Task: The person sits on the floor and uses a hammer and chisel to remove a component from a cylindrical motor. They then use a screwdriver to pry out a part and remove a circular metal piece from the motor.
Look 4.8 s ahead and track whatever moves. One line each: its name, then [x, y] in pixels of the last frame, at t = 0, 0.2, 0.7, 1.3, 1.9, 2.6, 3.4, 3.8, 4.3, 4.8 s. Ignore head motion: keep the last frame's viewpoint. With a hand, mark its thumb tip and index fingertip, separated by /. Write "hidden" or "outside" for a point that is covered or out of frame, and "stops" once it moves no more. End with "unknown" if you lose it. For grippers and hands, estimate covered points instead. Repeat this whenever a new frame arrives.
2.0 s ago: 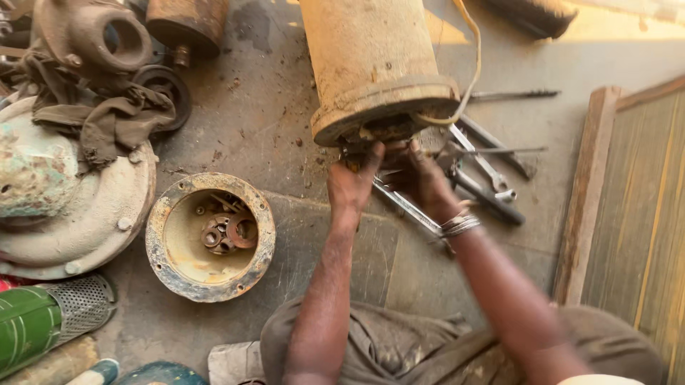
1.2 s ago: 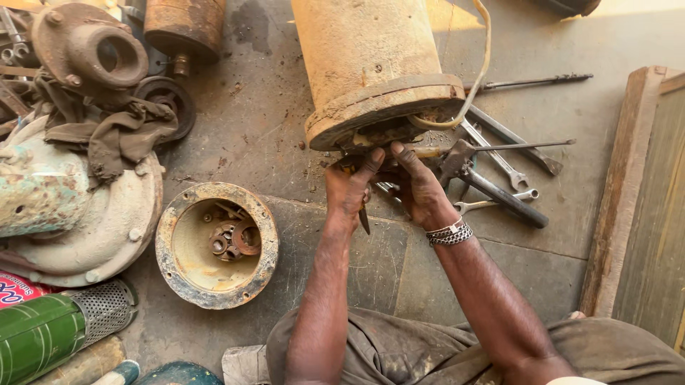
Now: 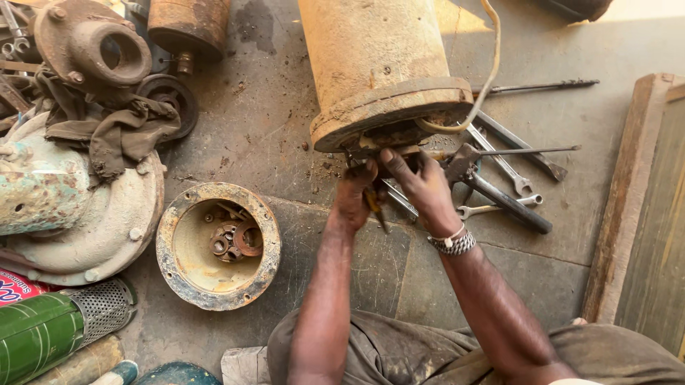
steel-handled hammer: [492, 192] [492, 192] [481, 172] [496, 197] [483, 183] [529, 173] [528, 165] [549, 166] [564, 176] [487, 193]
short yellow chisel: [374, 205] [384, 204] [398, 180] hidden hidden hidden [445, 105] [438, 110] [311, 156] [354, 149]
left hand: [375, 164]/[384, 165] [371, 169]/[386, 164] [417, 182]/[411, 176] [499, 103]/[494, 112] [466, 105]/[465, 114] [474, 89]/[470, 104] [457, 88]/[466, 91] [457, 107]/[464, 102] [277, 146]/[271, 148] [332, 138]/[327, 138]
right hand: [388, 158]/[395, 158] [381, 170]/[403, 157] [466, 177]/[485, 153] [443, 161]/[460, 162] [449, 168]/[457, 152] [533, 130]/[503, 146] [545, 120]/[515, 133] [560, 123]/[527, 135] [544, 139]/[537, 152] [479, 178]/[477, 165]

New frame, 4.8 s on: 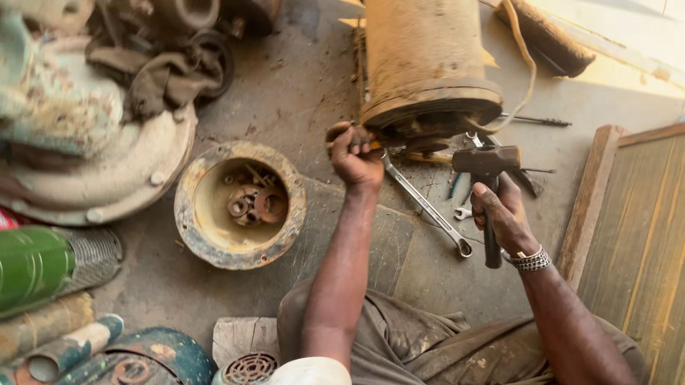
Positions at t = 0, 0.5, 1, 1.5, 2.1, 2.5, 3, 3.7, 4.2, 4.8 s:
steel-handled hammer: [489, 195] [343, 95] [338, 95] [328, 98] [559, 186] [556, 199] [510, 187] [498, 189] [505, 191] [512, 193]
short yellow chisel: [369, 145] [371, 135] [383, 135] [385, 139] [443, 159] [452, 157] [454, 141] [451, 135] [326, 152] [370, 139]
left hand: [351, 132]/[347, 130] [368, 121]/[366, 129] [376, 120]/[371, 129] [376, 123]/[373, 116] [458, 155]/[470, 164] [482, 156]/[489, 162] [466, 133]/[473, 137] [462, 127]/[478, 129] [300, 134]/[294, 122] [348, 129]/[349, 116]
right hand: [478, 186]/[474, 176] [313, 124]/[282, 113] [306, 119]/[277, 119] [306, 123]/[290, 135] [553, 169]/[582, 128] [580, 173]/[578, 165] [519, 168]/[527, 162] [507, 160]/[516, 150] [511, 166]/[521, 150] [507, 183]/[539, 136]

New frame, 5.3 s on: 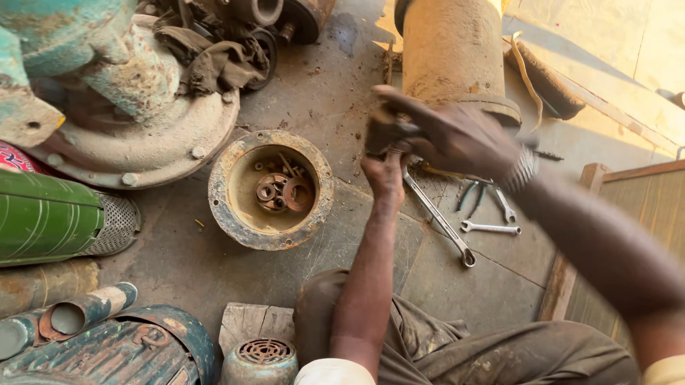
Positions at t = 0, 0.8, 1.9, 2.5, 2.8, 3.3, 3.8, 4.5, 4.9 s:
steel-handled hammer: [428, 136] [365, 87] [516, 222] [561, 218] [557, 218] [538, 216] [516, 205] [511, 208] [529, 210]
short yellow chisel: [394, 148] [395, 146] [358, 150] [482, 179] [471, 171] [459, 163] [461, 156] [462, 154] [453, 156]
left hand: [402, 142]/[392, 134] [403, 146]/[397, 141] [357, 141]/[358, 138] [481, 174]/[506, 173] [473, 167]/[485, 163] [460, 159]/[473, 157] [452, 154]/[472, 150] [477, 173]/[467, 151] [458, 155]/[459, 154]
right hand: [404, 141]/[386, 92] [350, 111]/[338, 121] [520, 208]/[547, 182] [581, 200]/[613, 191] [592, 199]/[594, 192] [567, 200]/[557, 194] [528, 185]/[537, 185] [528, 185]/[544, 177] [548, 190]/[566, 182]

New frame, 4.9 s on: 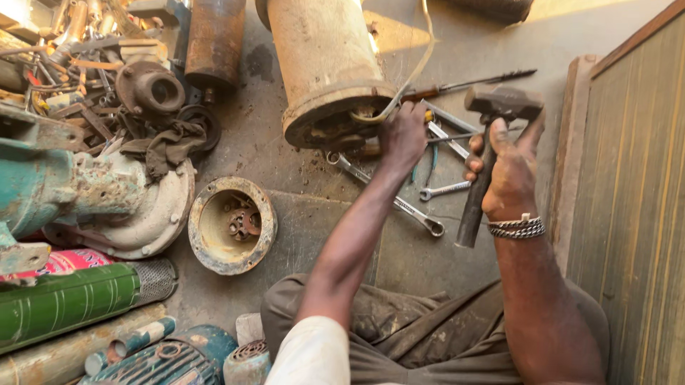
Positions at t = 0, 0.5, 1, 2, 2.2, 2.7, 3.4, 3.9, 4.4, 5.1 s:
steel-handled hammer: [489, 152] [511, 143] [489, 150] [328, 129] [276, 134] [229, 137] [282, 118] [482, 189] [470, 199] [464, 195]
short yellow chisel: [417, 118] [355, 123] [332, 113] [339, 137] [340, 142] [353, 129] [351, 133] [342, 140] [314, 158] [323, 155]
long yellow-handled screwdriver: [433, 140] [433, 140] [433, 140] [433, 140] [433, 140] [433, 140] [433, 140] [433, 140] [433, 140] [454, 172]
left hand: [421, 115]/[424, 112] [349, 106]/[351, 100] [341, 111]/[333, 100] [333, 135]/[328, 131] [340, 132]/[337, 129] [351, 125]/[351, 123] [351, 128]/[347, 125] [336, 135]/[334, 134] [285, 154]/[288, 147] [301, 147]/[302, 138]
right hand: [496, 124]/[530, 100] [522, 115]/[572, 91] [488, 124]/[534, 90] [350, 139]/[335, 90] [277, 149]/[268, 146] [236, 147]/[221, 157] [300, 125]/[268, 136] [473, 196]/[460, 176] [464, 206]/[458, 193] [436, 172]/[444, 169]

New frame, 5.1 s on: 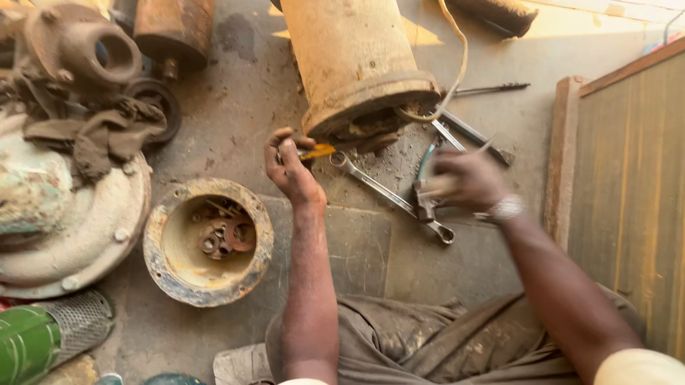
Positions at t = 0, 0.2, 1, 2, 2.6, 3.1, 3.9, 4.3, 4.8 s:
short yellow chisel: [314, 153] [313, 149] [310, 152] [311, 149] [305, 151] [299, 144] [309, 170] [291, 172] [429, 196]
long yellow-handled screwdriver: [455, 176] [592, 141] [529, 118] [533, 112] [532, 137] [519, 111] [506, 103] [501, 112] [597, 165]
left hand: [288, 142]/[289, 132] [286, 138]/[287, 129] [278, 143]/[280, 133] [280, 139]/[281, 131] [275, 144]/[275, 136] [269, 132]/[269, 124] [279, 168]/[278, 162] [260, 167]/[254, 162] [412, 176]/[410, 174]
right hand: [429, 176]/[434, 173] outside/[659, 128] [638, 102]/[586, 101] [599, 64]/[562, 91] [611, 117]/[562, 141] [597, 81]/[557, 103] [588, 67]/[553, 73] [564, 77]/[537, 92] [666, 137]/[633, 151]

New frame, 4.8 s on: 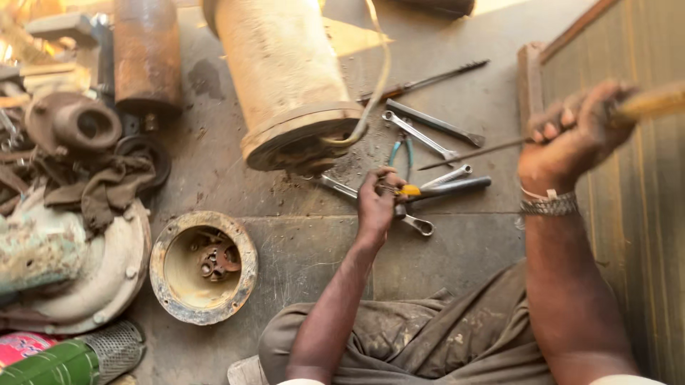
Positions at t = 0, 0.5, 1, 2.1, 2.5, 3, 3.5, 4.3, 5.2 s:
short yellow chisel: [405, 191] [409, 170] stops
long yellow-handled screwdriver: [557, 134] [557, 130] [555, 124] [535, 132] [524, 137] [518, 138] [501, 85] [486, 82] [482, 63]
long brown-handled screwdriver: [423, 82] [418, 80] [422, 63] [199, 222] [188, 218] [182, 200] [202, 189] [203, 189] [199, 166]
left hand: [392, 174]/[392, 171] [384, 103]/[382, 83] [393, 70]/[389, 61] [130, 252]/[144, 241] [141, 226]/[110, 248] [138, 198]/[110, 213] [163, 181]/[145, 192] [166, 182]/[145, 198] [163, 152]/[133, 164]
right hand: [622, 91]/[597, 111] [590, 88]/[586, 95] [589, 85]/[578, 91] [586, 91]/[587, 120] [583, 95]/[575, 117] [577, 93]/[572, 118] [612, 22]/[564, 57] [552, 33]/[517, 61] [531, 6]/[507, 33]

